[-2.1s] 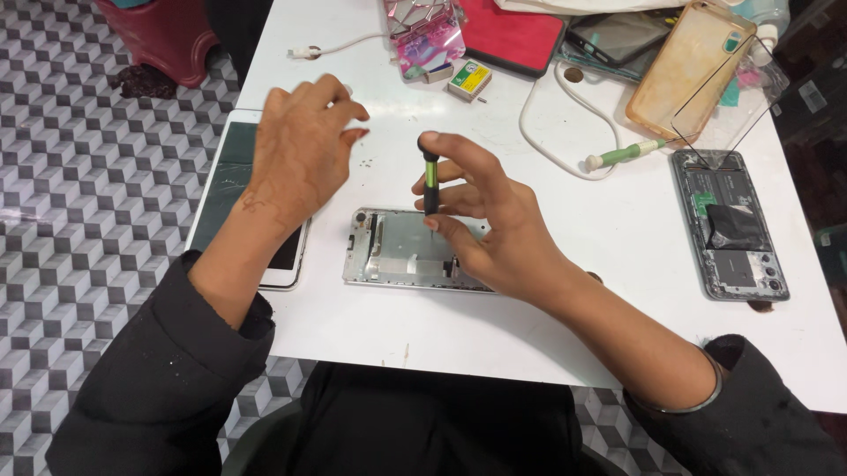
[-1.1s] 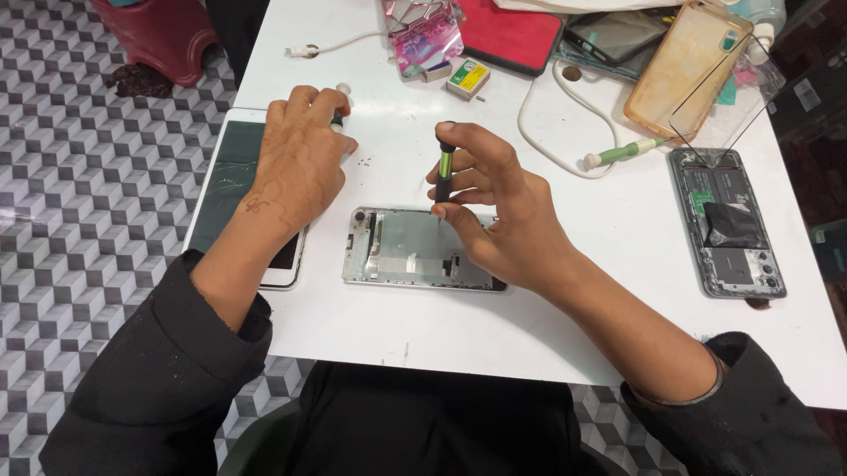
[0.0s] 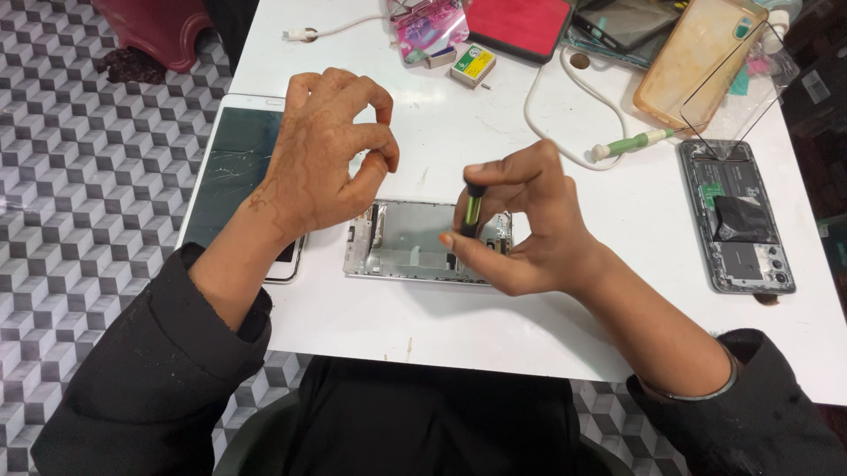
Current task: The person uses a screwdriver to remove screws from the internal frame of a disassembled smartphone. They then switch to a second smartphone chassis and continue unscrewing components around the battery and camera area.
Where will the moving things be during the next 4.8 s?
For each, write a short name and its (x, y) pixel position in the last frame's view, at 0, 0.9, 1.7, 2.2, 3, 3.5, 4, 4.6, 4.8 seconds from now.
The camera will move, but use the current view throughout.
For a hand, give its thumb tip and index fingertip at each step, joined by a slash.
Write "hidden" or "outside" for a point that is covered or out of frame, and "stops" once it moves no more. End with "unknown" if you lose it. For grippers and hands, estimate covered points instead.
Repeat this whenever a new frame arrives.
black and green screwdriver: (471, 216) (463, 222) (455, 241) (462, 245) (464, 242) (460, 241) (458, 235) (464, 238) (465, 247)
left hand: (370, 162)/(382, 173) (399, 154)/(403, 150) (398, 160)/(403, 157) (397, 160)/(402, 158) (399, 161)/(402, 161) (399, 168)/(404, 167) (397, 173)/(395, 177) (398, 175)/(399, 173) (394, 176)/(392, 177)
right hand: (453, 229)/(483, 177) (441, 238)/(472, 187) (465, 253)/(469, 226) (473, 246)/(472, 229) (473, 237)/(474, 222) (472, 238)/(470, 219) (475, 235)/(465, 216) (468, 251)/(475, 218) (476, 253)/(487, 232)

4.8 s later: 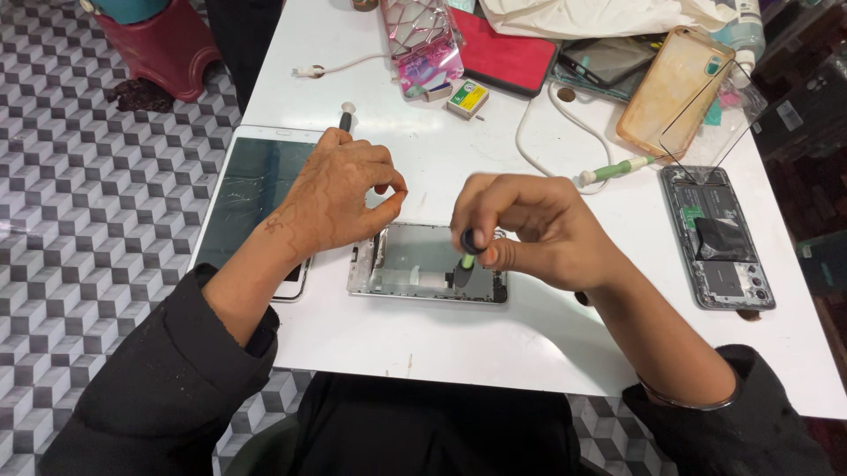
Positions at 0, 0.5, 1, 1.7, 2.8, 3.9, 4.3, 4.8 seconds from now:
black and green screwdriver: (467, 260) (477, 262) (476, 265) (476, 247) (451, 227) (461, 229) stops
left hand: (399, 197)/(397, 199) (428, 217)/(387, 221) (415, 323)/(426, 269) (439, 321)/(450, 290) (435, 302)/(431, 240) (433, 288)/(442, 270) (442, 302)/(444, 278) (444, 303)/(442, 278)
right hand: (477, 265)/(487, 247) (479, 286)/(500, 250) (498, 284)/(504, 253) (487, 246)/(492, 226) (459, 249)/(447, 177) (478, 244)/(462, 179) (468, 243)/(462, 180) (469, 248)/(460, 183)

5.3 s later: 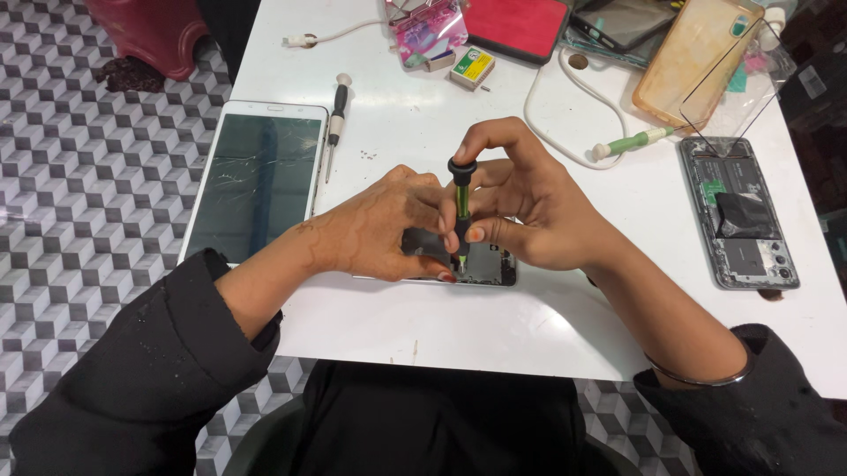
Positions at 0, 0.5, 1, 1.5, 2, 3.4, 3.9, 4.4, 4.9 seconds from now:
black and green screwdriver: (462, 212) (465, 203) (469, 188) (481, 153) (482, 159) (495, 145) (531, 121) (611, 72) (592, 79)
thin grey metal shield plate: (431, 245) (431, 245) (431, 245) (431, 245) (431, 245) (431, 245) (439, 234) (454, 180) (442, 241)
left hand: (445, 286)/(441, 261) (447, 295)/(449, 260) (449, 280)/(450, 259) (374, 150)/(386, 153) (373, 149)/(383, 152) (413, 298)/(454, 205) (419, 275)/(441, 205) (413, 205)/(448, 174) (422, 279)/(454, 211)
right hand: (468, 232)/(463, 161) (464, 226)/(470, 149) (467, 211)/(486, 133) (474, 179)/(503, 111) (478, 180)/(498, 115) (485, 165)/(527, 94) (513, 142)/(583, 58) (590, 90)/(699, 19) (578, 98)/(670, 13)

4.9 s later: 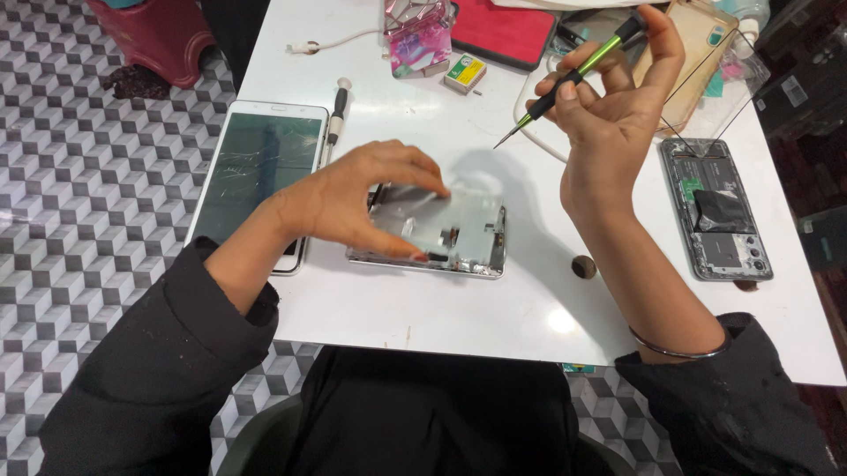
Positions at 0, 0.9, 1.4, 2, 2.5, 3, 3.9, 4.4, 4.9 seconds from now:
black and green screwdriver: (576, 75) (537, 93) (487, 154) (488, 155) (505, 132) (800, 135) (756, 294) (581, 250) (502, 195)
silver phone chassis: (427, 241) (427, 241) (427, 234) (431, 207) (433, 188) (198, 176) (241, 187) (188, 203) (188, 203)
thin grey metal shield plate: (434, 223) (436, 235) (431, 230) (435, 210) (438, 191) (200, 172) (245, 180) (187, 199) (187, 199)
dark phone with exposed battery: (715, 209) (715, 209) (715, 209) (715, 209) (715, 209) (715, 209) (683, 251) (495, 254) (449, 240)
left hand: (416, 263)/(447, 199) (422, 281)/(443, 221) (417, 280)/(436, 198) (421, 209)/(416, 192) (420, 182)/(419, 166) (175, 158)/(177, 146) (230, 183)/(196, 205) (260, 163)/(236, 158) (357, 130)/(360, 122)
right hand: (563, 93)/(646, 13) (528, 106)/(589, 31) (454, 231)/(460, 130) (455, 206)/(456, 132) (463, 173)/(485, 101) (692, 168)/(826, 103) (654, 304)/(740, 300) (526, 315)/(550, 242) (510, 278)/(475, 187)

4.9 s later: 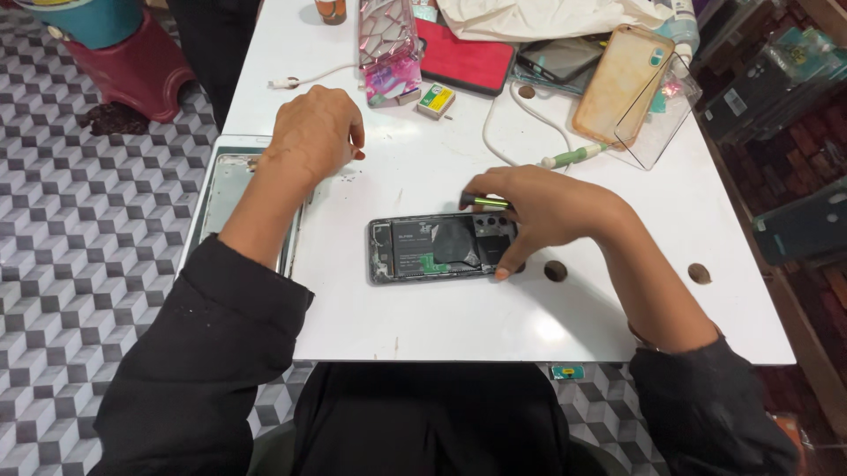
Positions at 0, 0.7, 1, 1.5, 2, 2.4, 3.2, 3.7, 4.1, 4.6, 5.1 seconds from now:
black and green screwdriver: (490, 202) (483, 191) (485, 195) (485, 182) (511, 163) (515, 170) (498, 187) (519, 153) (522, 147) (504, 174) (492, 211)
left hand: (351, 150)/(354, 144) (357, 166)/(354, 167) (356, 166)/(353, 171) (384, 142)/(387, 138) (484, 190)/(459, 192) (477, 183)/(461, 187) (466, 185)/(453, 192) (464, 197)/(451, 195) (458, 227)/(447, 208) (459, 241)/(447, 215) (449, 290)/(449, 206)
right hand: (502, 278)/(465, 197) (474, 254)/(459, 196) (481, 261)/(460, 203) (463, 226)/(464, 193) (470, 189)/(484, 174) (474, 187)/(476, 176) (472, 184)/(468, 177) (487, 148)/(480, 156) (488, 150)/(485, 146) (486, 184)/(478, 174) (495, 222)/(477, 213)

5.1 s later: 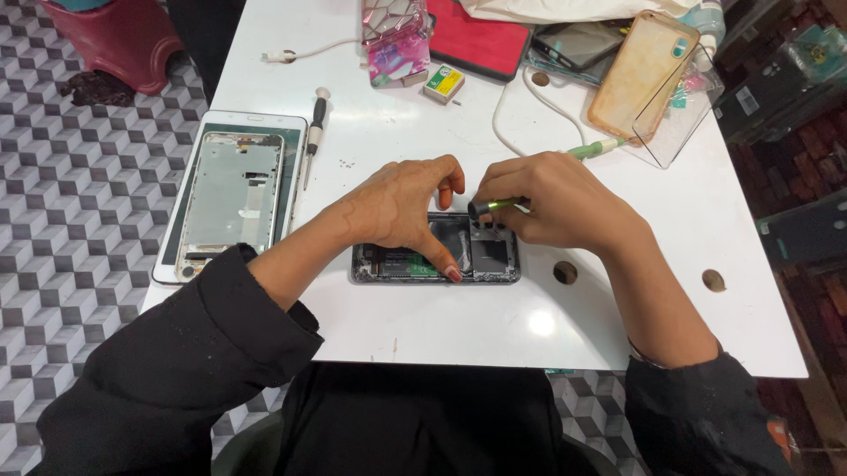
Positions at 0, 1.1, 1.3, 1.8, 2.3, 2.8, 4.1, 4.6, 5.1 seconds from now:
black and green screwdriver: (499, 204) (488, 210) (489, 209) (490, 185) (518, 130) (517, 141) (500, 162) stops
left hand: (452, 284)/(453, 196) (449, 254)/(446, 214) (449, 254)/(446, 214) (449, 252)/(447, 215) (448, 252)/(447, 212) (448, 252)/(447, 213) (445, 254)/(445, 217) (442, 228)/(440, 200) (328, 144)/(328, 149)
right hand: (502, 216)/(483, 206) (501, 214)/(476, 206) (501, 213)/(476, 207) (489, 194)/(478, 181) (516, 119)/(552, 83) (521, 119)/(549, 93) (488, 177)/(533, 127) (505, 162)/(547, 135) (497, 166)/(541, 141)

